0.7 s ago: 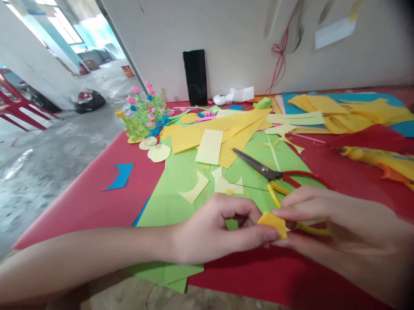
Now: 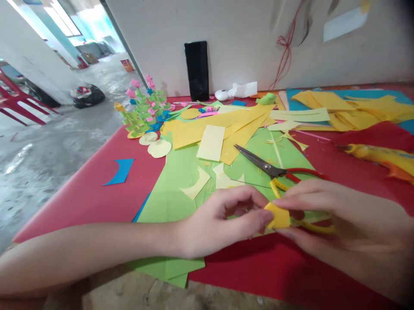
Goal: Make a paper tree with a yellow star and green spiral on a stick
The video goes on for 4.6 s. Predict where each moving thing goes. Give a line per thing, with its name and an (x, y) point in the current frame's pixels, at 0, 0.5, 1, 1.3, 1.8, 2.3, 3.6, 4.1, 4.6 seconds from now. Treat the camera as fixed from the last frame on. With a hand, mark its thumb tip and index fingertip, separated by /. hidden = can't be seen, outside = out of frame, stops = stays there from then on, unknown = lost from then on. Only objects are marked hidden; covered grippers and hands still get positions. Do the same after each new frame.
folded yellow paper star: (278, 216) (278, 213) (275, 219) (276, 216) (276, 218) (278, 216) (273, 226) (274, 215) (273, 214)
left hand: (276, 216)/(269, 223) (270, 209)/(268, 221) (275, 218)/(261, 227) (270, 215)/(262, 234) (270, 217)/(259, 233) (273, 213)/(259, 235) (271, 232)/(263, 243) (272, 221)/(262, 234) (269, 219)/(258, 222)
right hand: (281, 224)/(277, 210) (281, 223)/(279, 207) (278, 228)/(271, 210) (270, 230)/(256, 203) (280, 227)/(275, 210) (280, 225)/(275, 208) (265, 223)/(250, 203) (268, 217)/(259, 195) (269, 218)/(268, 207)

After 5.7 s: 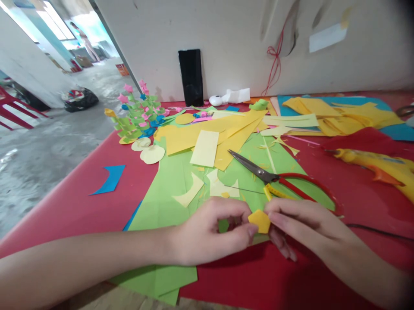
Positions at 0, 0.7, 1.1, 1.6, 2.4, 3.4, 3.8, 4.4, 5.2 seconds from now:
folded yellow paper star: (259, 222) (260, 242) (265, 241) (262, 223) (267, 226) (266, 232) (265, 234) (264, 246) (260, 225)
left hand: (257, 228)/(241, 242) (266, 249)/(243, 259) (263, 241)/(254, 273) (258, 222)/(251, 248) (261, 227)/(257, 251) (258, 239)/(246, 229) (258, 239)/(244, 231) (254, 247)/(240, 244) (256, 237)/(242, 236)
right hand: (265, 210)/(277, 239) (265, 230)/(271, 254) (262, 224)/(271, 247) (262, 239)/(261, 214) (264, 237)/(261, 216) (263, 237)/(258, 222) (265, 238)/(255, 224) (265, 245)/(257, 236) (265, 225)/(256, 213)

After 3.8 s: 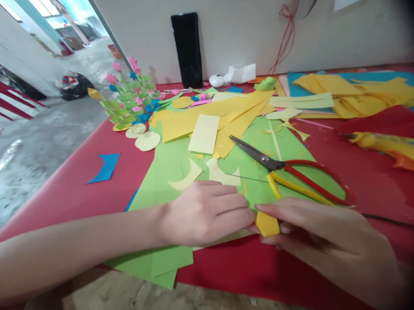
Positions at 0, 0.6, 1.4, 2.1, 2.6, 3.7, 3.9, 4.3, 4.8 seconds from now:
folded yellow paper star: (267, 224) (266, 236) (262, 215) (264, 219) (266, 229) (265, 224) (265, 223) (263, 219) (265, 218)
left hand: (259, 229)/(244, 221) (254, 238)/(239, 233) (257, 227)/(242, 225) (262, 228)/(248, 215) (256, 229)/(245, 227) (261, 234)/(242, 223) (259, 231)/(247, 220) (261, 227)/(248, 216) (260, 224)/(243, 215)
right hand: (267, 229)/(257, 213) (267, 237)/(258, 226) (267, 216)/(258, 203) (272, 224)/(256, 210) (277, 232)/(255, 219) (277, 228)/(258, 214) (277, 229)/(258, 212) (280, 227)/(259, 209) (279, 223)/(259, 208)

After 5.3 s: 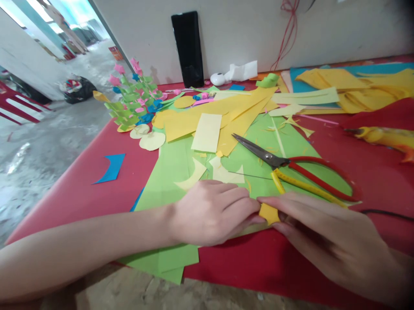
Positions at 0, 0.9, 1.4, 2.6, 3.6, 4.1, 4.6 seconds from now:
folded yellow paper star: (269, 214) (270, 215) (268, 213) (264, 213) (269, 227) (267, 237) (265, 226)
left hand: (267, 220)/(252, 212) (268, 222)/(246, 216) (267, 220)/(245, 217) (259, 223)/(240, 224) (268, 238)/(248, 227) (255, 235)/(243, 238) (261, 235)/(242, 234)
right hand: (283, 219)/(263, 205) (283, 220)/(262, 206) (284, 220)/(264, 203) (278, 223)/(267, 213) (287, 233)/(267, 217) (292, 244)/(263, 227) (291, 236)/(268, 225)

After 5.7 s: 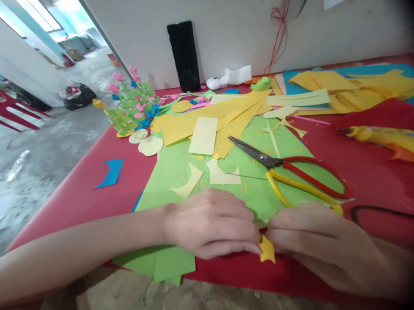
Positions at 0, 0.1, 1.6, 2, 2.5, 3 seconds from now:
folded yellow paper star: (267, 250) (265, 231) (264, 216) (258, 209) (261, 224) (262, 231)
left hand: (256, 251)/(252, 252) (264, 252)/(249, 237) (258, 222)/(253, 220) (254, 215)/(251, 214) (258, 230)/(255, 229) (262, 239)/(256, 235)
right hand: (284, 246)/(265, 253) (287, 237)/(272, 239) (277, 220)/(271, 225) (269, 216)/(270, 223) (273, 212)/(271, 223) (274, 230)/(264, 236)

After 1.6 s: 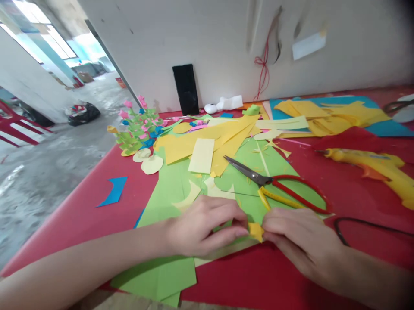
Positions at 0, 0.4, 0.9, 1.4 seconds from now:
folded yellow paper star: (256, 232) (251, 225) (253, 239) (255, 246)
left hand: (250, 237)/(246, 235) (247, 231)/(245, 229) (250, 245)/(248, 244) (253, 253)/(250, 250)
right hand: (268, 235)/(263, 240) (261, 231)/(262, 238) (264, 228)/(263, 238) (265, 245)/(258, 252)

